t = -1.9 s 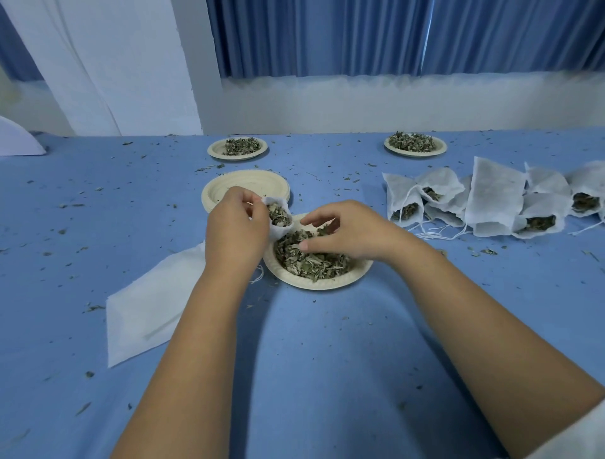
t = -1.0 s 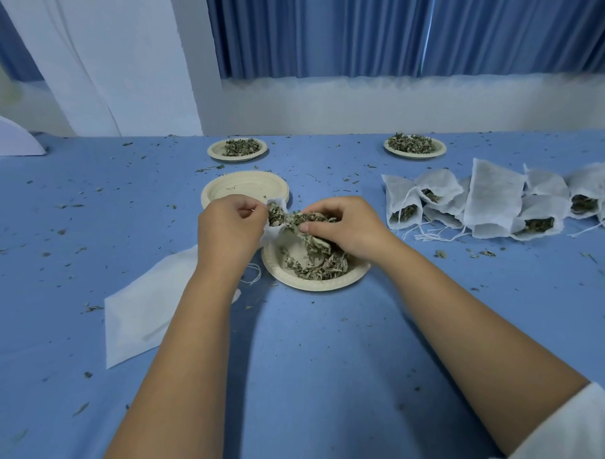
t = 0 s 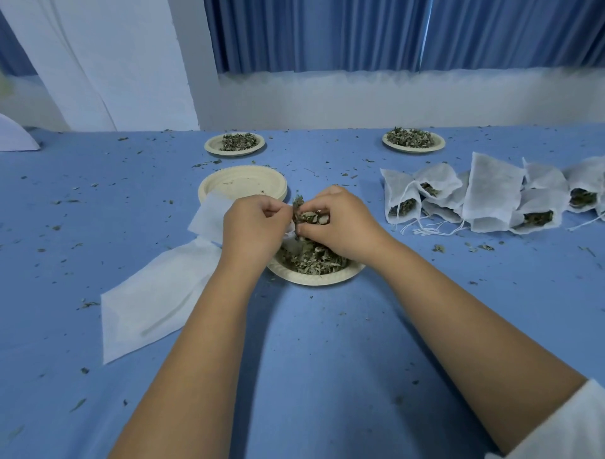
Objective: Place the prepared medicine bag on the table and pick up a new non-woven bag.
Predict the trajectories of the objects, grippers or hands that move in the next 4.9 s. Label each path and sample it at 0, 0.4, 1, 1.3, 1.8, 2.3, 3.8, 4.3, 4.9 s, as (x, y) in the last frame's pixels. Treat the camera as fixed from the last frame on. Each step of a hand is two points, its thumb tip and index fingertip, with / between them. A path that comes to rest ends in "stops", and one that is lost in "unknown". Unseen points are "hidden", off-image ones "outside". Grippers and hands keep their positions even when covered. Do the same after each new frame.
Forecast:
white non-woven drawstring bag: (223, 220) (226, 214) (225, 216) (227, 220) (224, 225) (225, 228) (305, 229) (290, 216) (299, 228)
bunch of dried herbs: (311, 232) (309, 242) (310, 242) (309, 243) (308, 241) (311, 243) (310, 257) stops
left hand: (283, 209)/(295, 216) (285, 211)/(297, 217) (288, 209)/(292, 222) (289, 207)/(298, 215) (285, 207)/(296, 214) (292, 206)/(301, 213) (304, 212)/(313, 219) (273, 202)/(287, 208) (292, 205)/(303, 205)
right hand: (295, 225)/(292, 211) (297, 227)/(304, 218) (296, 217)/(302, 210) (297, 220)/(301, 220) (297, 207)/(300, 215) (299, 217)/(312, 204) (307, 222)/(312, 223) (298, 208)/(310, 215) (302, 216)/(299, 217)

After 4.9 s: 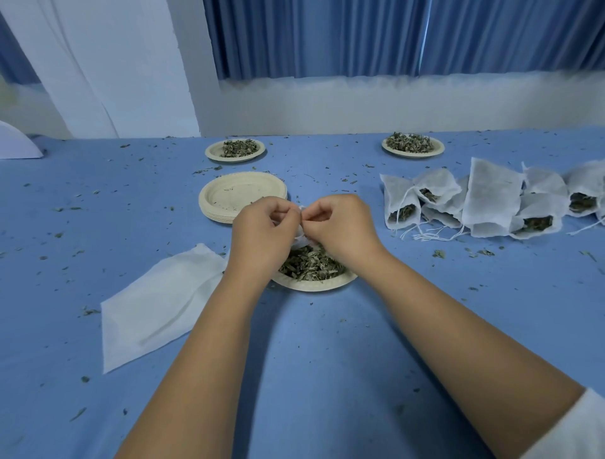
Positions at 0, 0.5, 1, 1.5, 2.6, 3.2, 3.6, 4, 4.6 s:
white non-woven drawstring bag: (299, 235) (296, 224) (291, 221) (278, 217) (295, 222) (238, 235) (233, 235) (290, 230) (230, 240)
bunch of dried herbs: (310, 264) (310, 264) (310, 264) (300, 258) (326, 209) (320, 243) (313, 234) (315, 238) (313, 230)
left hand: (291, 212)/(302, 212) (288, 198)/(297, 203) (278, 202)/(289, 204) (258, 197)/(269, 200) (279, 204)/(289, 208) (299, 213)/(307, 217) (291, 214)/(300, 220) (292, 209)/(301, 215) (284, 210)/(291, 214)
right hand: (302, 223)/(298, 224) (293, 219)/(284, 221) (290, 217)/(285, 225) (300, 278)/(287, 237) (313, 195)/(313, 188) (306, 236)/(306, 239) (311, 223)/(301, 217) (298, 222)/(299, 210) (302, 218)/(301, 222)

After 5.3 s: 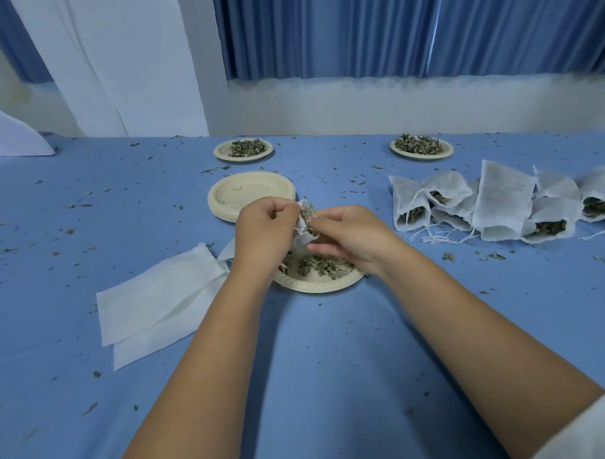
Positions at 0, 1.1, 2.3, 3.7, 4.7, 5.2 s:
white non-woven drawstring bag: (301, 227) (285, 217) (289, 218) (239, 236) (233, 241) (300, 231)
bunch of dried herbs: (321, 266) (321, 266) (302, 261) (322, 221) (309, 224) (326, 268)
left hand: (293, 207)/(304, 216) (266, 199)/(274, 212) (270, 201)/(282, 208) (301, 211)/(310, 215) (290, 209)/(301, 211) (294, 206)/(304, 209)
right hand: (305, 221)/(303, 221) (313, 257)/(310, 235) (300, 278)/(301, 242) (307, 231)/(306, 222) (303, 210)/(298, 210) (300, 220)/(300, 224)

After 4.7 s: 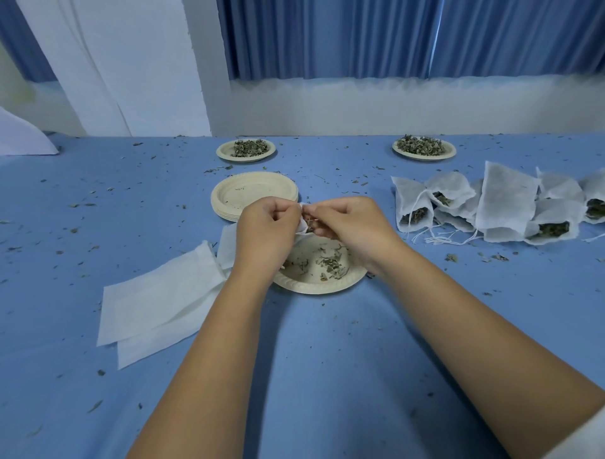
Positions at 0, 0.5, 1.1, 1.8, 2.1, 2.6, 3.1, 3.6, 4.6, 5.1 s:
white non-woven drawstring bag: (236, 240) (303, 231) (305, 227) (290, 215) (291, 216) (291, 218) (306, 228) (303, 230) (306, 225) (311, 223)
bunch of dried herbs: (313, 224) (329, 268) (329, 268) (329, 268) (294, 268) (293, 272) (315, 218) (315, 225) hidden hidden
left hand: (293, 210)/(305, 212) (298, 206)/(308, 209) (291, 206)/(301, 211) (270, 198)/(279, 212) (269, 199)/(275, 212) (272, 200)/(283, 211) (295, 207)/(304, 213) (298, 209)/(310, 211) (300, 198)/(311, 201) (301, 198)/(312, 201)
right hand: (306, 211)/(302, 210) (303, 220)/(303, 224) (305, 217)/(313, 229) (330, 282)/(306, 256) (297, 282)/(276, 249) (290, 278)/(277, 283) (315, 226)/(313, 212) (323, 226)/(301, 215) (308, 221)/(305, 220) (317, 212)/(311, 218)

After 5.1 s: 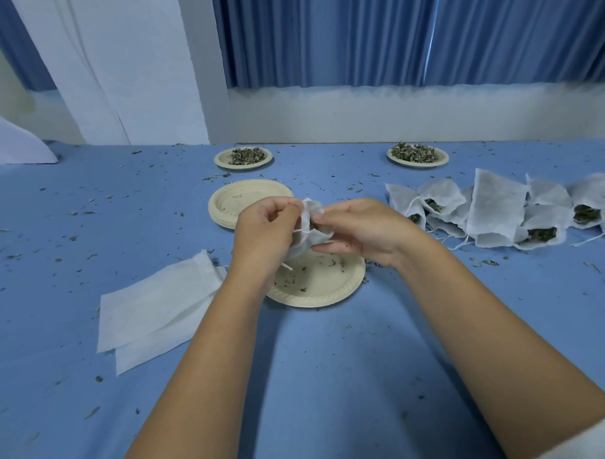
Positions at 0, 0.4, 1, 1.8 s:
white non-woven drawstring bag: (305, 230) (311, 232) (346, 179) (464, 179)
left hand: (296, 205)/(306, 208) (299, 203)/(308, 206) (379, 193)/(393, 182) (420, 212)/(425, 199)
right hand: (311, 219)/(306, 225) (309, 217)/(311, 227) (381, 179)/(373, 183) (458, 186)/(480, 169)

